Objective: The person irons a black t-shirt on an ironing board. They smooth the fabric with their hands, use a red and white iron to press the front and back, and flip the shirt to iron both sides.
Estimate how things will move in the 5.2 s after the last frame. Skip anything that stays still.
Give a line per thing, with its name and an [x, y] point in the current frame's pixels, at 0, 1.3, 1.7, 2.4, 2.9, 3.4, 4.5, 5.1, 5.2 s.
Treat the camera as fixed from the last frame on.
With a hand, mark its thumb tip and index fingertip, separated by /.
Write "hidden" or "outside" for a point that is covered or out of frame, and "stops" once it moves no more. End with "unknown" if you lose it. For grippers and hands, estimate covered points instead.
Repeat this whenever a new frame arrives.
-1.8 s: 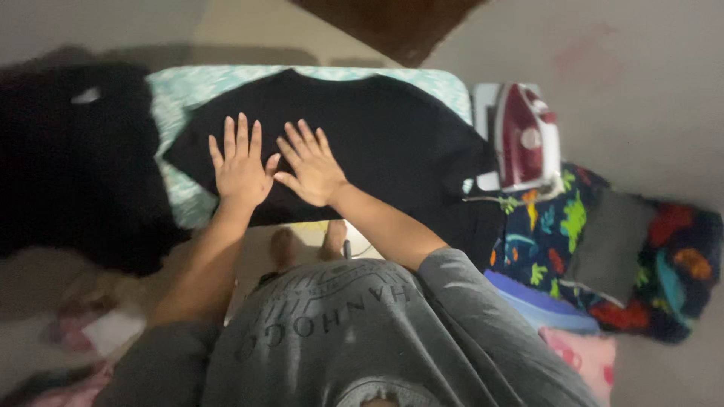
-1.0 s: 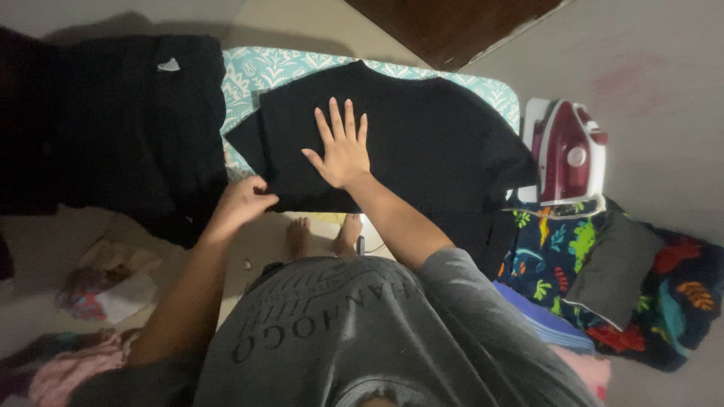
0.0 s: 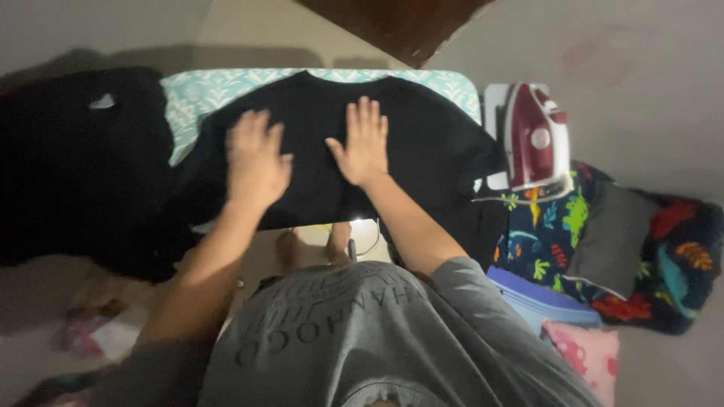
red and white iron: [535, 138] [455, 150] [321, 159] [321, 151] [315, 114] [336, 150] [343, 155] [346, 148] [351, 137]
left hand: [287, 159]/[277, 126] [298, 137]/[267, 103] [273, 137]/[263, 108] [272, 136]/[265, 103] [268, 139]/[261, 103] [279, 152]/[272, 103] [264, 151]/[251, 105] [308, 154]/[294, 120] [310, 154]/[294, 120]
right hand: [329, 140]/[354, 102] [472, 160]/[465, 145] [321, 166]/[319, 160] [320, 146]/[319, 149] [312, 100]/[314, 110] [339, 142]/[336, 146] [344, 146]/[340, 141] [344, 144]/[344, 140] [348, 134]/[349, 135]

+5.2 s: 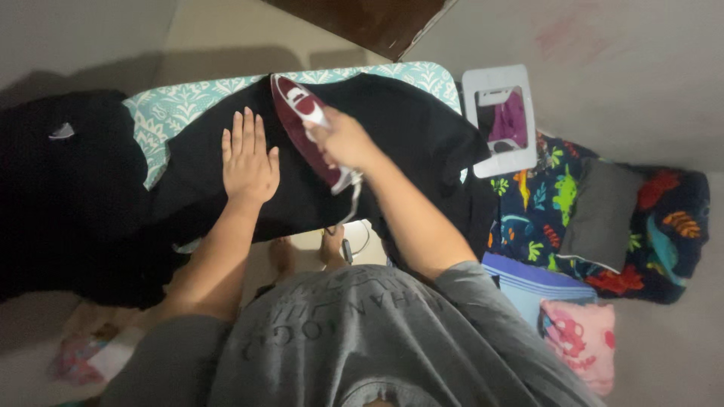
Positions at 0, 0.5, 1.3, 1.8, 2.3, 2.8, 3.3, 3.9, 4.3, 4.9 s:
red and white iron: [313, 129] [322, 126] [360, 140] [384, 122] [385, 125] [397, 138] [378, 161] [363, 159] [405, 142] [405, 108]
left hand: [276, 150]/[256, 116] [280, 150]/[254, 116] [319, 152]/[309, 117] [323, 153]/[308, 117] [322, 153]/[309, 118] [322, 153]/[309, 117] [322, 154]/[308, 118] [320, 154]/[307, 117] [320, 152]/[305, 118] [303, 154]/[284, 118]
right hand: [309, 126]/[311, 126] [320, 122]/[322, 128] [364, 134]/[363, 141] [389, 107]/[386, 118] [390, 109]/[387, 119] [408, 118]/[402, 127] [385, 149]/[379, 154] [367, 150]/[363, 153] [413, 129]/[406, 133] [400, 103]/[405, 103]

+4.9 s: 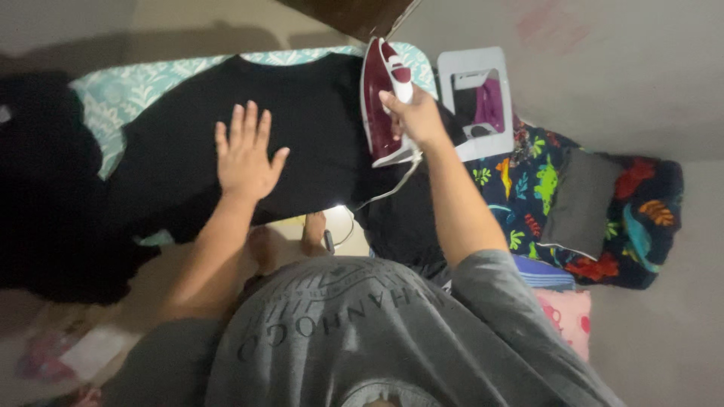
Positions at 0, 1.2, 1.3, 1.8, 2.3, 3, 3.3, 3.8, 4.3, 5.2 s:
black t-shirt: [294, 141] [294, 141] [294, 141] [294, 141] [294, 141] [294, 141] [294, 141] [270, 139] [243, 119] [259, 127]
red and white iron: [388, 102] [273, 130] [299, 128] [451, 99] [478, 117] [469, 115] [478, 105] stops
left hand: [285, 149]/[265, 111] [147, 153]/[137, 131] [149, 152]/[135, 132] [295, 159]/[275, 121] [338, 180]/[327, 139] [313, 165]/[303, 129] [272, 145]/[253, 109] [164, 106]/[143, 98] [71, 79]/[60, 73] [117, 116]/[88, 109]
right hand: [383, 96]/[388, 97] [290, 144]/[281, 129] [317, 142]/[307, 126] [458, 103]/[471, 94] [488, 116]/[493, 117] [473, 118]/[490, 109] [393, 97]/[409, 74] [369, 78]/[377, 70] [406, 21]/[410, 25] [393, 87]/[408, 79]

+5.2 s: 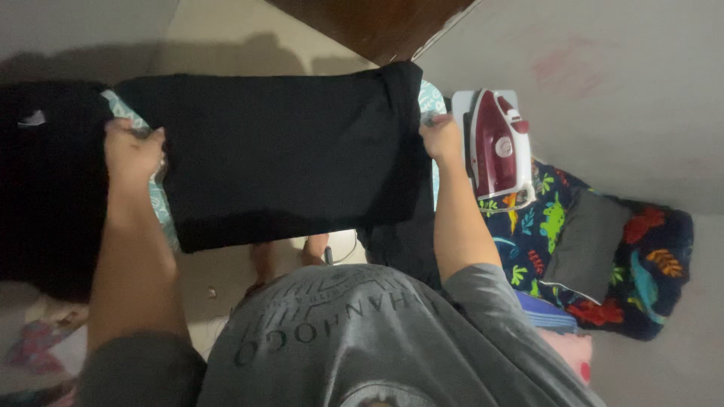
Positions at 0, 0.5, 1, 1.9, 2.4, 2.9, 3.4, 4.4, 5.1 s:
black t-shirt: [292, 156] [298, 158] [295, 159] [315, 152] [335, 147] [325, 153] [303, 155] [348, 148] [355, 146]
left hand: [157, 134]/[130, 124] [158, 115]/[131, 122] [133, 135]/[126, 124] [422, 138]/[430, 106] [438, 109]/[436, 99] [424, 184]/[416, 140] [345, 178]/[331, 137] [235, 145]/[230, 121] [261, 154]/[239, 123]
right hand: [421, 126]/[436, 119] [456, 113]/[448, 110] [438, 132]/[439, 124] [432, 159]/[439, 146] [435, 182]/[460, 163] [440, 185]/[448, 184] [345, 169]/[362, 133] [281, 161]/[299, 117] [314, 182]/[323, 142]

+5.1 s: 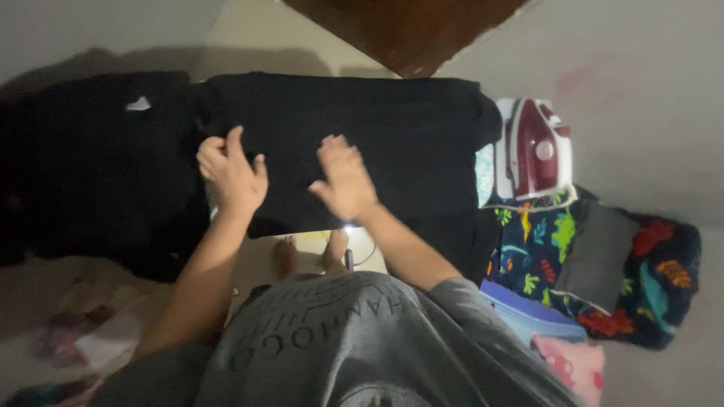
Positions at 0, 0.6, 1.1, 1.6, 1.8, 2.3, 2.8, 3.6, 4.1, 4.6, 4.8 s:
black t-shirt: [351, 153] [339, 164] stops
red and white iron: [540, 148] [540, 148] [540, 148] [514, 151] [523, 159] [453, 167] [318, 190] [276, 182] [288, 137] [310, 141] [336, 160]
left hand: [260, 160]/[239, 130] [348, 164]/[351, 129] [273, 127]/[243, 94] [364, 172]/[350, 131] [446, 182]/[454, 144] [448, 178]/[457, 135] [257, 162]/[247, 134] [241, 159]/[254, 131] [238, 154]/[252, 126] [259, 151]/[242, 129] [276, 173]/[237, 136]
right hand: [315, 188]/[323, 148] [346, 158]/[359, 121] [404, 135]/[430, 103] [517, 145]/[534, 138] [527, 160]/[533, 158] [448, 169]/[446, 151] [311, 189]/[317, 159] [278, 180]/[300, 147] [294, 122]/[311, 93] [313, 138]/[332, 103] [343, 152]/[355, 117]

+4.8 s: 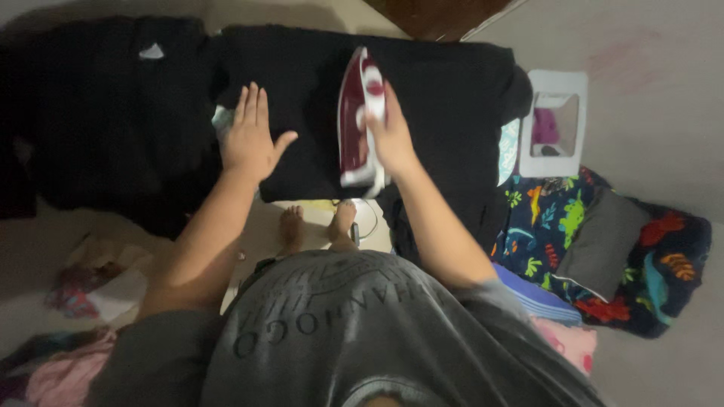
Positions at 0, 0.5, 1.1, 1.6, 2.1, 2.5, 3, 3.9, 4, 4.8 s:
red and white iron: [363, 120] [346, 160] [376, 168] [419, 143] [417, 141] [444, 158] [440, 122] [438, 173] [417, 179] [394, 156]
left hand: [296, 132]/[258, 89] [313, 139]/[294, 100] [302, 144]/[273, 104] [294, 142]/[264, 101] [372, 141]/[367, 105] [371, 140]/[365, 104] [370, 141]/[365, 104] [366, 137]/[362, 102] [365, 137]/[362, 103] [273, 126]/[251, 93]
right hand: [368, 114]/[383, 77] [349, 164]/[365, 132] [383, 176]/[395, 140] [429, 144]/[440, 112] [424, 139]/[442, 112] [452, 156]/[467, 128] [445, 116]/[460, 90] [447, 174]/[458, 142] [423, 178]/[435, 146] [402, 157]/[399, 123]

